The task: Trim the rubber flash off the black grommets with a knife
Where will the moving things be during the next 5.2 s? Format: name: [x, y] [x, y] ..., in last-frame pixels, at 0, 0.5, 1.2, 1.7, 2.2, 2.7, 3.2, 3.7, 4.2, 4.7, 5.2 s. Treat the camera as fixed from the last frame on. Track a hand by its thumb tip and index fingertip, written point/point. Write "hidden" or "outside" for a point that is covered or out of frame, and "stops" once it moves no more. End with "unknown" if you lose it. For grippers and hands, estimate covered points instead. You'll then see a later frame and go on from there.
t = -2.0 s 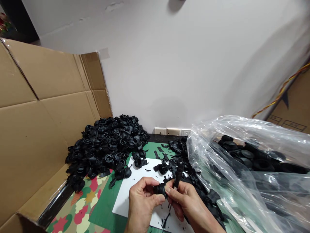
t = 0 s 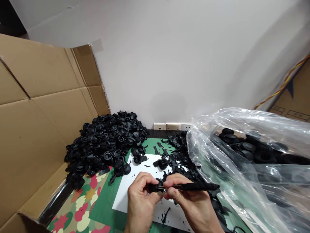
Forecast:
black-handled trimming knife: [191, 186] [187, 184] [193, 179] [189, 183] [207, 180] [180, 177] [180, 182] [176, 186] [178, 187] [178, 184] [177, 183]
black ribbed rubber grommet: [156, 188] [156, 189] [159, 192] [161, 192] [161, 192] [159, 189] [160, 182] [159, 189] [160, 190] stops
left hand: [161, 192]/[159, 187] [159, 192]/[160, 189] [161, 199]/[158, 187] [171, 197]/[161, 187] [165, 200]/[159, 186] [162, 197]/[158, 183] [160, 194]/[152, 177] [162, 197]/[157, 182] [166, 201]/[159, 185] [164, 199]/[158, 184] [164, 196]/[158, 184]
right hand: [168, 186]/[166, 187] [166, 185]/[165, 189] [173, 179]/[171, 182] [168, 185]/[166, 187] [180, 175]/[177, 177] [168, 175]/[171, 188] [163, 181]/[163, 184] [163, 187]/[164, 196] [164, 186]/[170, 200] [166, 184]/[173, 196] [165, 183]/[172, 195]

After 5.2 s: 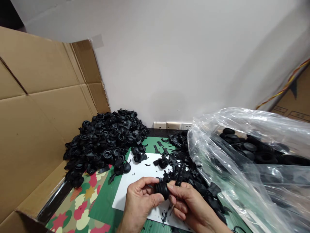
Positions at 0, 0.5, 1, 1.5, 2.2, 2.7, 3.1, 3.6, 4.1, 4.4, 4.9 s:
black-handled trimming knife: [178, 183] [178, 184] [177, 183] [175, 184] [176, 183] [175, 186] [175, 186] [173, 186] [169, 186] [183, 178] [189, 188]
black ribbed rubber grommet: [162, 190] [162, 189] [162, 190] [160, 190] [160, 189] [160, 188] [160, 190] [160, 190] [154, 189] [155, 189] [158, 191]
left hand: [164, 196]/[158, 183] [162, 192]/[156, 182] [163, 196]/[156, 185] [160, 192]/[157, 185] [157, 189]/[155, 184] [158, 192]/[157, 188] [154, 188]/[154, 197] [155, 186]/[155, 194] [150, 185]/[150, 193] [149, 185]/[150, 194] [151, 187]/[154, 196]
right hand: [166, 183]/[173, 195] [167, 183]/[174, 194] [166, 183]/[173, 196] [163, 183]/[170, 199] [164, 181]/[170, 196] [162, 183]/[166, 194] [161, 182]/[166, 196] [161, 182]/[165, 195] [156, 183]/[159, 195] [170, 177]/[164, 179] [165, 188]/[165, 185]

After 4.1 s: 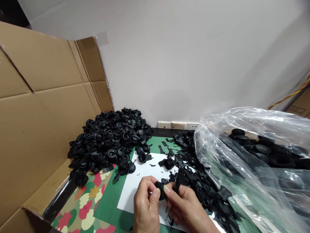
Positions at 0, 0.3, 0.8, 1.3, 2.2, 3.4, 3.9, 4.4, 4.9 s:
black-handled trimming knife: [176, 187] [193, 180] [200, 190] [197, 196] [197, 175] [182, 182] [180, 183] [197, 182] [195, 187]
right hand: [163, 184]/[165, 196] [178, 178]/[171, 180] [174, 190]/[173, 187] [172, 193]/[171, 194] [182, 172]/[182, 183] [169, 183]/[172, 193] [166, 184]/[171, 195] [177, 181]/[174, 182] [174, 188]/[172, 187]

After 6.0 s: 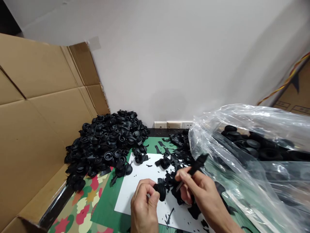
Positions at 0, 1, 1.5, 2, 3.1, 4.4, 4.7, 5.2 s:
black-handled trimming knife: [192, 171] [176, 182] [175, 180] [183, 178] [183, 187] [180, 185] stops
black ribbed rubber grommet: [160, 192] [159, 187] [159, 185] [164, 178] [162, 193] stops
left hand: [154, 190]/[156, 200] [153, 182]/[153, 192] unknown
right hand: [179, 169]/[178, 179] [163, 183]/[168, 195] [162, 183]/[162, 191] [167, 177]/[170, 182] [167, 189]/[170, 197] [166, 187]/[166, 191] [166, 188]/[168, 195] [166, 188]/[168, 195]

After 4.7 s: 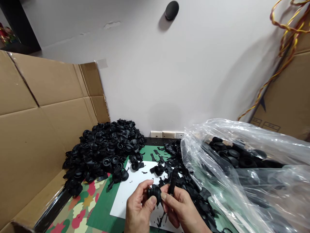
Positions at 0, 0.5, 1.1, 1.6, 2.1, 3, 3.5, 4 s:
black-handled trimming knife: [171, 188] [171, 188] [173, 188] [185, 190] [184, 193] [175, 186] [306, 151] [254, 171]
black ribbed rubber grommet: [155, 194] [155, 194] [154, 193] [154, 195] [155, 196] [156, 197] [253, 142] hidden
left hand: [156, 194]/[153, 185] [156, 193]/[155, 190] [153, 192]/[155, 190] [155, 197]/[157, 193] [155, 198]/[159, 195] [157, 198]/[158, 193] [151, 163]/[152, 155] [163, 166]/[159, 165]
right hand: [159, 189]/[162, 197] [159, 189]/[162, 197] [162, 185]/[161, 192] [167, 189]/[166, 189] [166, 192]/[165, 193] [163, 183]/[166, 195] [256, 146]/[258, 152] [234, 164]/[219, 174]

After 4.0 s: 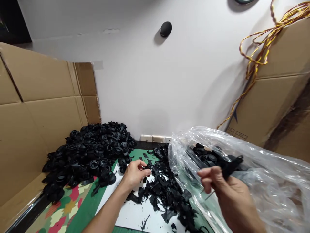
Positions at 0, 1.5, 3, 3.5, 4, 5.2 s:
black-handled trimming knife: [225, 173] [153, 186] [156, 188] [146, 176] [164, 165] [157, 192]
black ribbed rubber grommet: [147, 170] [142, 189] [144, 191] [139, 190] [134, 189] [143, 195]
left hand: [152, 170]/[148, 169] [150, 189]/[142, 199] [144, 182]/[143, 187] [140, 185]/[138, 186] [133, 184]/[132, 183] [150, 203]/[145, 188]
right hand: [210, 167]/[199, 176] [151, 188]/[150, 192] [147, 184]/[148, 196] [141, 177]/[144, 184] [153, 163]/[156, 171] [147, 189]/[145, 193]

